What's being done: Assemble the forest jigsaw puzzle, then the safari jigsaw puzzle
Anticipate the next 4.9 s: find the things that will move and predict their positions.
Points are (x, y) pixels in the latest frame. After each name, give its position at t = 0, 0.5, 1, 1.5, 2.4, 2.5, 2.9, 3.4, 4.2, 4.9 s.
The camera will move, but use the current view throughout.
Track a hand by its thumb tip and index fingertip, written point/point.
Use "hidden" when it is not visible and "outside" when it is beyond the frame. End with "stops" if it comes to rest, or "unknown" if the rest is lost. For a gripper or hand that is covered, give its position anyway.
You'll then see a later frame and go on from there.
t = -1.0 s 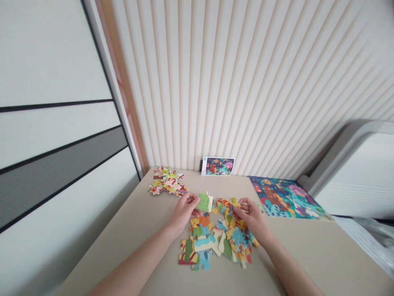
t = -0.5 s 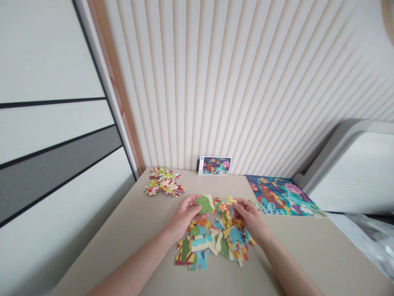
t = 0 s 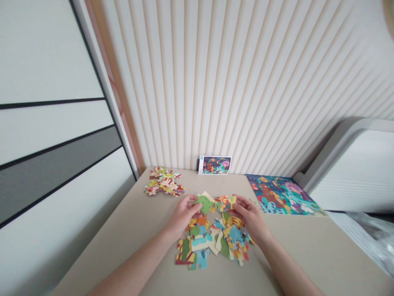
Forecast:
bunch of green puzzle pieces: (206, 203) (214, 216) hidden hidden hidden hidden hidden hidden hidden hidden
yellow and orange patterned puzzle piece: (226, 202) (219, 207) (238, 195) (237, 195) hidden hidden hidden hidden hidden hidden
teal and orange striped puzzle piece: hidden hidden (219, 205) (219, 205) (236, 193) (239, 197) hidden hidden hidden hidden
yellow puzzle piece: hidden hidden hidden hidden (230, 209) (230, 209) (230, 209) (230, 208) (216, 211) (204, 198)
left hand: (203, 204)/(198, 202) (214, 215)/(212, 209) (202, 211)/(206, 205) (206, 219)/(211, 212) (203, 214)/(206, 201) (203, 214)/(207, 201) (201, 209)/(205, 199) (202, 205)/(201, 204) (210, 213)/(211, 205) (198, 200)/(196, 189)
right hand: (235, 204)/(232, 198) (227, 207)/(227, 208) (243, 196)/(245, 195) (225, 210)/(225, 205) (241, 197)/(241, 195) (245, 198)/(246, 196) (236, 208)/(236, 206) (236, 208)/(239, 208) (225, 209)/(223, 207) (257, 213)/(258, 210)

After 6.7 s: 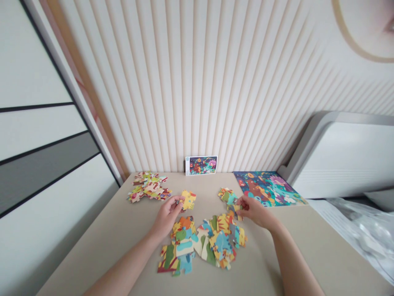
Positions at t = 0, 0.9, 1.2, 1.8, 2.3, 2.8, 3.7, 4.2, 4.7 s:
yellow puzzle piece: (188, 201) (189, 201) (191, 203) (197, 208) (192, 204) (187, 201) (189, 202) (192, 204) (194, 204)
yellow puzzle piece with red rays: (223, 223) (224, 223) (224, 198) (212, 201) (221, 195) hidden hidden hidden hidden
yellow and lime puzzle piece: hidden hidden (220, 217) (220, 217) (219, 214) (221, 204) (222, 205) hidden hidden
blue and yellow puzzle piece: hidden (222, 242) (222, 242) (222, 242) (222, 242) (222, 242) (222, 242) (212, 213) (199, 214)
left hand: (184, 203)/(184, 200) (184, 204)/(183, 195) (186, 205)/(188, 203) (193, 212)/(195, 209) (187, 207)/(188, 205) (184, 204)/(184, 201) (185, 205)/(185, 202) (187, 206)/(188, 204) (191, 212)/(191, 206)
right hand: (238, 212)/(238, 208) (227, 223)/(228, 218) (227, 204)/(230, 207) (219, 204)/(218, 199) (224, 217)/(224, 212) (226, 206)/(228, 201) (225, 231)/(223, 222) (220, 214)/(221, 215) (213, 214)/(212, 211)

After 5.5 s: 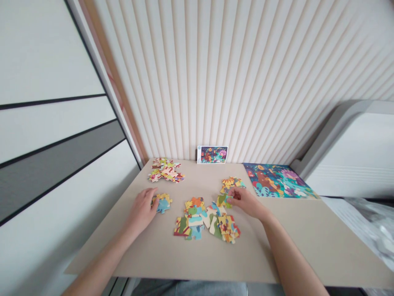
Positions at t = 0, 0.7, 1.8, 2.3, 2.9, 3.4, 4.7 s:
green and yellow puzzle piece: (224, 201) (228, 187) (228, 187) (228, 187) hidden hidden hidden
yellow multicoloured puzzle piece: (227, 224) (227, 224) (204, 207) (166, 194) (160, 202) (160, 202) hidden
orange and yellow spotted puzzle piece: hidden hidden (227, 228) (227, 228) (216, 201) (199, 217) (161, 203)
cream puzzle piece with blue stripe: hidden hidden hidden hidden (227, 233) (227, 233) (211, 207)
left hand: (159, 197)/(159, 189) (195, 207)/(199, 202) (200, 216)/(204, 195) (169, 200)/(165, 187) (183, 213)/(188, 203) (192, 232)/(194, 207) (178, 219)/(185, 209)
right hand: (227, 200)/(230, 200) (231, 216)/(230, 211) (214, 206)/(211, 203) (231, 227)/(227, 218) (224, 198)/(223, 196) (209, 213)/(210, 210) (221, 205)/(218, 199)

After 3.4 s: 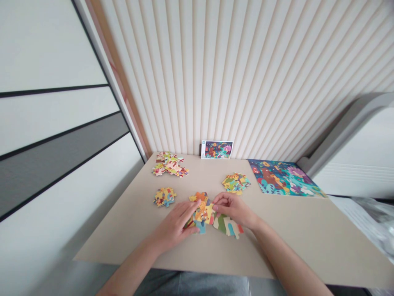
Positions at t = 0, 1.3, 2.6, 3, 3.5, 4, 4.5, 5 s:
orange and yellow spotted puzzle piece: (204, 211) (165, 196) stops
cream puzzle piece with blue stripe: (232, 229) (216, 203) (230, 184) stops
green and cream corner puzzle piece: (222, 224) (222, 224) (223, 229) (224, 241) (224, 241) (224, 241) (223, 237) hidden
cream, green and blue puzzle piece: hidden hidden (214, 213) (214, 213) (216, 208) (220, 232) (217, 228) (217, 215)
left hand: (196, 226)/(199, 201) (182, 212)/(189, 203) (183, 213)/(191, 208) (183, 213)/(190, 208) (183, 213)/(191, 208) (183, 215)/(191, 209) (183, 215)/(191, 210) (187, 219)/(194, 209)
right hand: (214, 208)/(215, 205) (226, 201)/(223, 195) (229, 232)/(226, 218) (227, 226)/(223, 219) (221, 208)/(222, 202) (230, 250)/(225, 229) (225, 245)/(222, 227) (228, 208)/(226, 203)

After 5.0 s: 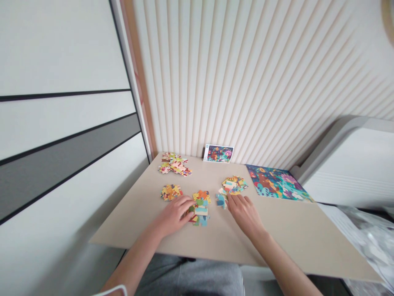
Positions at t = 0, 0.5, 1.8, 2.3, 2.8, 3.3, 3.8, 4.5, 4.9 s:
cream, green and blue puzzle piece: (218, 211) (219, 202) hidden hidden hidden hidden hidden hidden hidden
cream puzzle piece with blue stripe: (201, 210) (202, 212) (234, 182) (234, 182) hidden hidden hidden hidden hidden
yellow puzzle piece with orange patch: (203, 196) (203, 196) (202, 196) (204, 196) (226, 182) (233, 182) (236, 181) stops
yellow puzzle piece with red patch: hidden hidden hidden hidden (203, 196) (203, 195) (195, 184) (201, 193) hidden
yellow and dark blue puzzle piece: hidden hidden hidden hidden hidden hidden (206, 198) (210, 194) (198, 184)
left hand: (191, 213)/(198, 205) (200, 216)/(204, 199) (203, 207)/(203, 193) (204, 207)/(205, 188) (201, 202)/(201, 188) (200, 201)/(203, 188) (189, 183)/(191, 179) (204, 195)/(205, 191) (192, 184)/(194, 183)
right hand: (229, 205)/(226, 201) (223, 209)/(223, 196) (222, 194)/(218, 188) (207, 205)/(206, 195) (232, 184)/(229, 183) (230, 189)/(226, 186) (211, 204)/(206, 191) (214, 195)/(213, 194) (203, 215)/(202, 199)

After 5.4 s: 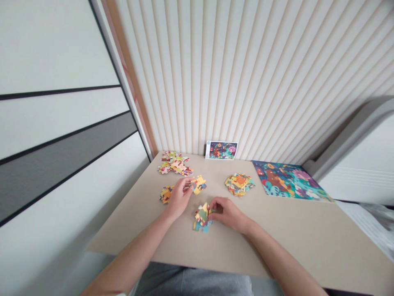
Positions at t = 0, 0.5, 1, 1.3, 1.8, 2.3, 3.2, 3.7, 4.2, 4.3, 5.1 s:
forest puzzle picture card: (221, 150) (221, 150) (221, 150) (221, 150) (221, 150) (221, 150) (221, 150) (221, 150) (221, 150) (221, 150) (221, 163)
green puzzle piece with dark red edge: (203, 215) (222, 188) (237, 183) (239, 183) (239, 183) (239, 183) hidden hidden hidden hidden hidden
light blue elephant puzzle piece: (203, 226) (203, 226) (203, 226) (203, 226) (206, 215) (193, 191) (169, 192) stops
pile of safari edge puzzle pieces: (239, 184) (239, 184) (239, 184) (239, 184) (239, 184) (239, 184) (222, 195) (219, 199) (221, 205) (222, 206) (218, 206)
left hand: (193, 186)/(193, 180) (195, 187)/(194, 177) (196, 188)/(195, 178) (196, 188)/(195, 178) (198, 190)/(200, 188) (187, 191)/(188, 181) (218, 211)/(218, 186) (215, 203)/(220, 186) (218, 226)/(228, 197) (217, 236)/(231, 203) (206, 182)/(207, 173)
right hand: (208, 217)/(210, 212) (230, 190)/(229, 183) (245, 180)/(247, 178) (221, 207)/(218, 201) (212, 222)/(209, 207) (222, 197)/(219, 190) (232, 186)/(229, 180) (229, 191)/(227, 189) (235, 184)/(233, 188) (236, 178)/(234, 179) (235, 169)/(234, 171)

